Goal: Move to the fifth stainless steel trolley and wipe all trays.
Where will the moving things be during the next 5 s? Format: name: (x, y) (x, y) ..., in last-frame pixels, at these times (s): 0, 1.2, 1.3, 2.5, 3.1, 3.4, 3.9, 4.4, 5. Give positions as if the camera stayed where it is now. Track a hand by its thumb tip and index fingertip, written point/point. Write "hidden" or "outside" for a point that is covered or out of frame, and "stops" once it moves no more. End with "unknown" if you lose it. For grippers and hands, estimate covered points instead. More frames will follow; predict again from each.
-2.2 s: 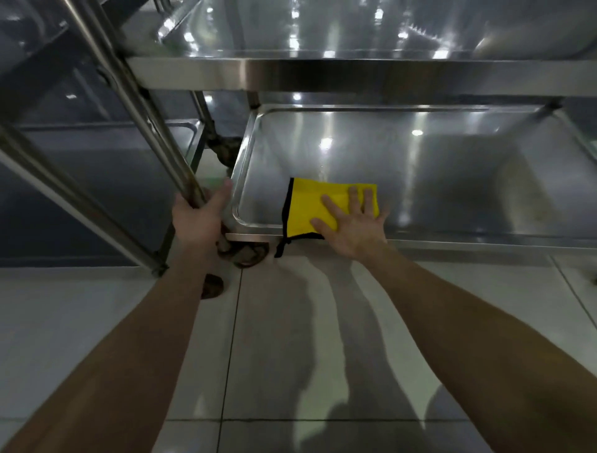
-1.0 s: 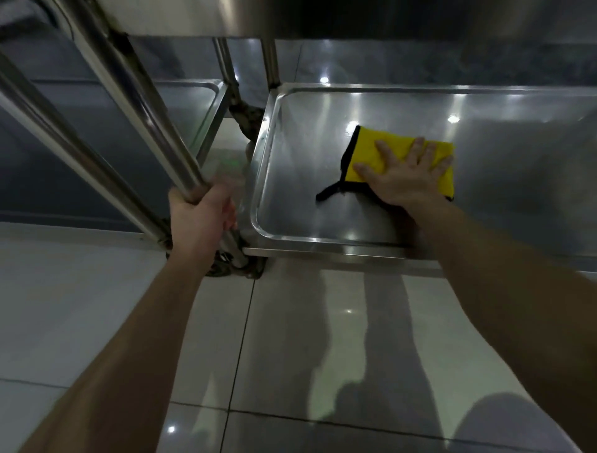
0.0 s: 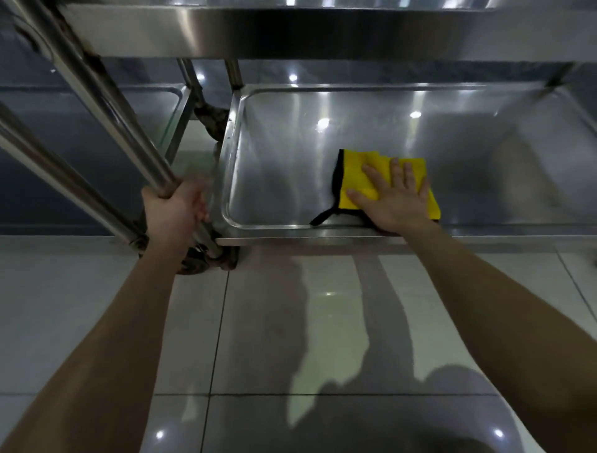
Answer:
yellow cloth with black trim: (385, 187) (424, 160) (411, 168) (347, 197) (479, 152) (366, 128) (449, 139) (491, 196) (573, 150)
left hand: (201, 180)/(182, 183) (193, 182)/(174, 183) (193, 181)/(178, 185) (314, 196)/(300, 186) (378, 208)/(339, 184) (370, 210)/(338, 175) (381, 204)/(342, 178) (452, 214)/(424, 157) (449, 218)/(426, 165)
right hand: (351, 190)/(371, 166) (394, 158)/(414, 143) (379, 164)/(404, 150) (327, 214)/(320, 183) (447, 148)/(467, 136) (338, 130)/(350, 113) (422, 138)/(432, 121) (473, 208)/(461, 178) (537, 144)/(553, 132)

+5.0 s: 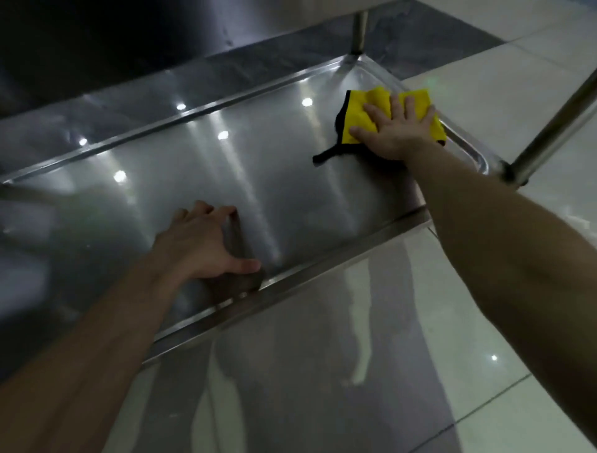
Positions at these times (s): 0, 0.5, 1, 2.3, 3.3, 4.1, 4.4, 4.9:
yellow cloth with black trim: (390, 120) (285, 178) (405, 177) (311, 227) (149, 183) (73, 337) (3, 296) outside
left hand: (270, 268)/(237, 204) (268, 267)/(236, 202) (268, 270)/(234, 207) (160, 277)/(140, 263) (120, 312)/(68, 289) outside outside outside
right hand: (352, 128)/(368, 107) (256, 195)/(254, 166) (380, 191)/(378, 160) (279, 256)/(273, 214) (111, 213)/(123, 180) (30, 401)/(20, 347) outside outside

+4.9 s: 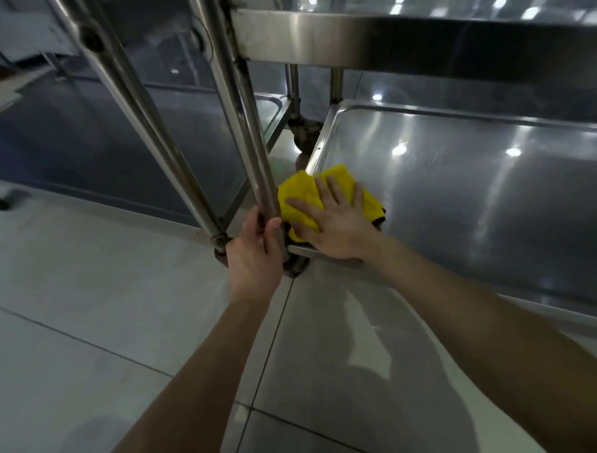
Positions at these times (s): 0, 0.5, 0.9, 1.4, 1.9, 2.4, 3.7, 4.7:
yellow cloth with black trim: (326, 205) (387, 251) (351, 245) (297, 276) outside hidden hidden hidden
left hand: (270, 214)/(267, 210) (280, 218)/(276, 218) (291, 250)/(277, 248) (225, 249)/(244, 224) unknown
right hand: (294, 225)/(290, 198) (394, 281)/(360, 251) (372, 255)/(330, 231) (336, 309)/(284, 271) outside unknown

